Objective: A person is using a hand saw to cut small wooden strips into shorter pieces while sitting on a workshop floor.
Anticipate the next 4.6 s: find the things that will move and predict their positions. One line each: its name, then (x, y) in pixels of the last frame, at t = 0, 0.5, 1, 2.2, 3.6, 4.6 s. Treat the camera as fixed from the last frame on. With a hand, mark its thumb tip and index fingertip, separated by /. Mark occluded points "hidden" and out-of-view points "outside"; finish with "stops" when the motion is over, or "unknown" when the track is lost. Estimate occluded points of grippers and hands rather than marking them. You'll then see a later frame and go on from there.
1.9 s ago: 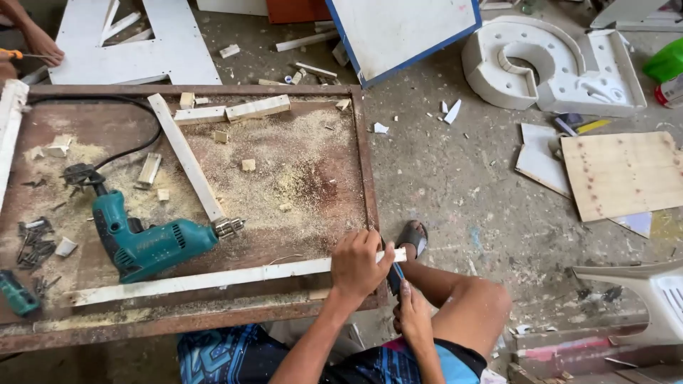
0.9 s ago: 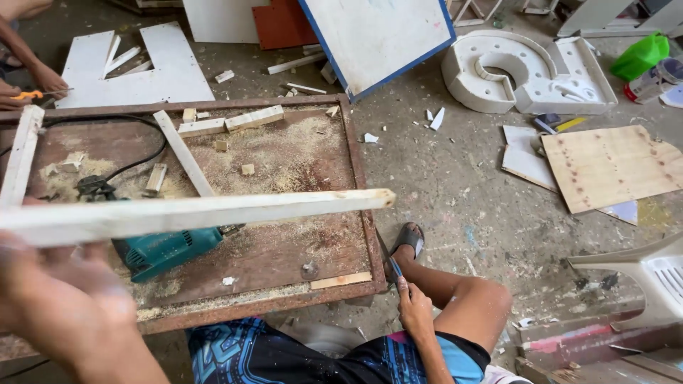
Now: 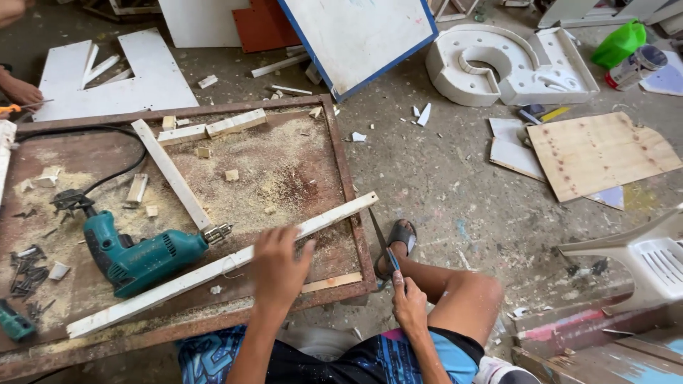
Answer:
long white wooden strip: (229, 262) (242, 278) (236, 277) (228, 282) (232, 284) (234, 282)
hand saw with blue handle: (387, 252) (421, 230) (390, 221) (411, 311) (403, 287) (383, 232)
left hand: (309, 244)/(299, 228) (355, 242)/(351, 234) (354, 236)/(342, 235) (343, 225)/(341, 242) (350, 230)/(343, 244) (349, 228)/(345, 246)
right hand: (399, 275)/(397, 297) (428, 302)/(422, 300) (395, 281)/(394, 281) outside/(439, 379) (412, 342)/(411, 348) (400, 297)/(399, 308)

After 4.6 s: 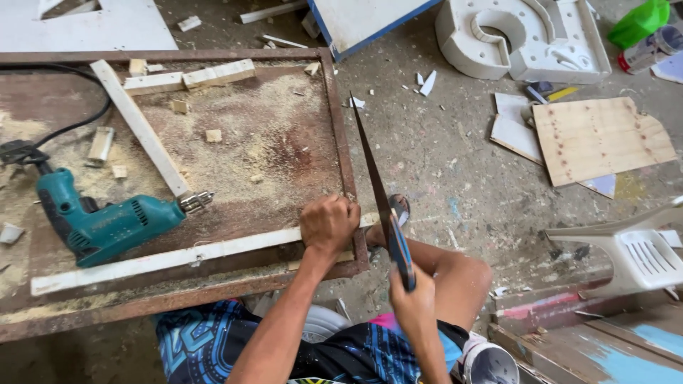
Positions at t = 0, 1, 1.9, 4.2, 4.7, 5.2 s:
hand saw with blue handle: (384, 208) (380, 201) (420, 279) (389, 202) (391, 219) (389, 215)
right hand: (396, 278)/(393, 288) (391, 265)/(391, 277) (442, 333)/(460, 308) (412, 255)/(421, 252) (402, 294)/(410, 286) unknown

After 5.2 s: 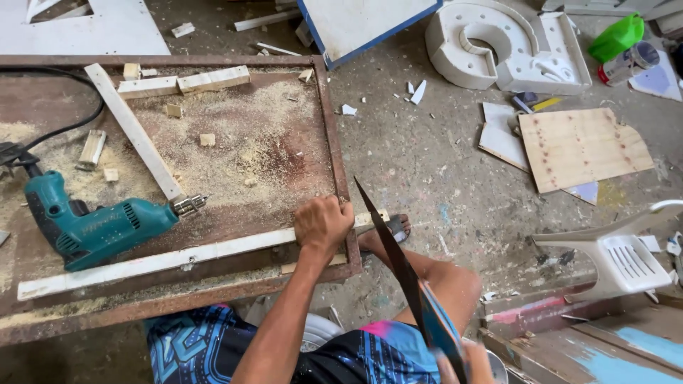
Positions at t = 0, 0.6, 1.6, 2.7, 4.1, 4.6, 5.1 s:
hand saw with blue handle: (378, 217) (376, 211) (414, 289) (406, 260) (363, 202) (396, 264) (364, 203)
left hand: (339, 207)/(333, 216) (337, 198)/(331, 220) (337, 208)/(332, 222) (332, 205)/(332, 221) (335, 210)/(329, 213) (324, 197)/(326, 214) (329, 204)/(330, 220)

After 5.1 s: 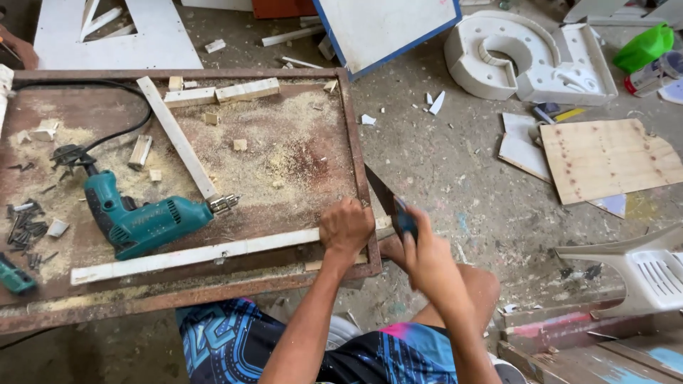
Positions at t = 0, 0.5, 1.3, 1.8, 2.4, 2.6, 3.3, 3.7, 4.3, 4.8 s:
teal corded electric drill: (142, 224) (142, 224) (142, 224) (142, 224) (142, 207) (137, 214) (153, 254) (157, 260) (161, 261) (162, 264)
left hand: (355, 207)/(356, 222) (352, 202)/(354, 219) (352, 206)/(354, 221) (267, 209)/(267, 191) (201, 223)/(182, 192) (204, 224)/(180, 204) (216, 235)/(178, 231) (206, 235)/(176, 231) (205, 236)/(168, 222) (169, 260)/(143, 246)
right hand: (414, 249)/(416, 216) (415, 272)/(422, 235) (409, 251)/(409, 221) (412, 258)/(412, 225) stops

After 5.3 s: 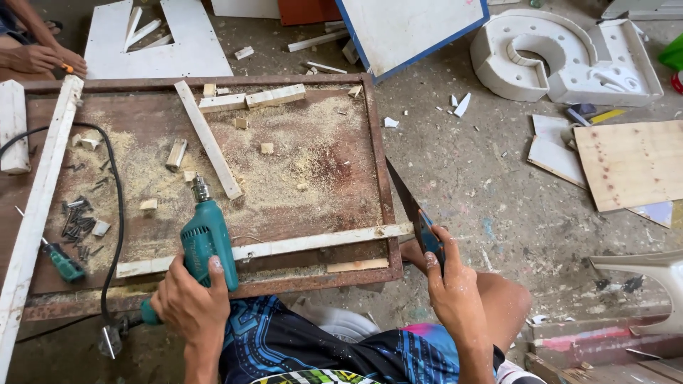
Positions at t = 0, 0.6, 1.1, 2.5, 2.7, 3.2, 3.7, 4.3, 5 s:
long white wooden strip: (267, 249) (267, 249) (267, 249) (278, 226) stops
hand saw with blue handle: (414, 217) (412, 213) (419, 213) (426, 217) (430, 247) (427, 216) (428, 241) (419, 208) (437, 279)
teal corded electric drill: (203, 261) (215, 275) (222, 256) (226, 252) stops
left hand: (214, 257)/(186, 257) (227, 286)/(199, 262) (234, 265)/(208, 240) (394, 198)/(386, 217) (395, 200)/(388, 216) (400, 208)/(388, 221) (397, 203)/(387, 218) (397, 210)/(385, 224) (391, 207)/(386, 219)
right hand: (434, 260)/(435, 228) (432, 260)/(435, 229) (431, 264)/(437, 231) (431, 278)/(443, 240) (439, 321)/(451, 288) (438, 285)/(449, 252) (434, 321)/(448, 290) (426, 260)/(436, 229) (458, 351)/(469, 317)

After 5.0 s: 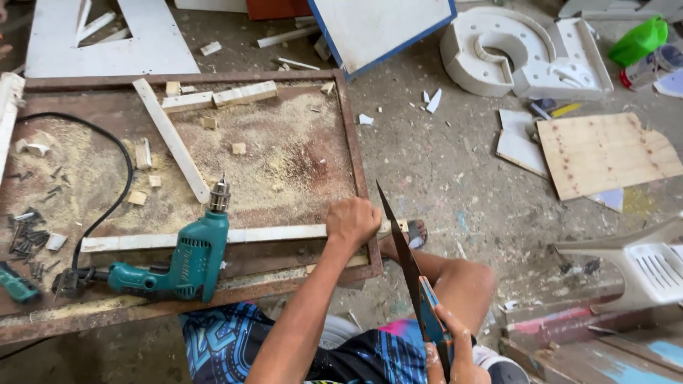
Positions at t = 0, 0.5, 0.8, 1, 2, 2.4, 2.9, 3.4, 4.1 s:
hand saw with blue handle: (413, 279) (397, 215) (414, 295) (420, 289) (418, 287) (421, 279) (420, 282) (407, 291) (417, 287)
right hand: (435, 349)/(444, 315) (402, 274)/(415, 245) (422, 366)/(443, 345) (438, 363)/(453, 331) (435, 359)/(448, 331) (448, 344)/(453, 308) (449, 352)/(462, 331) (413, 371)/(407, 371) (430, 366)/(426, 369)

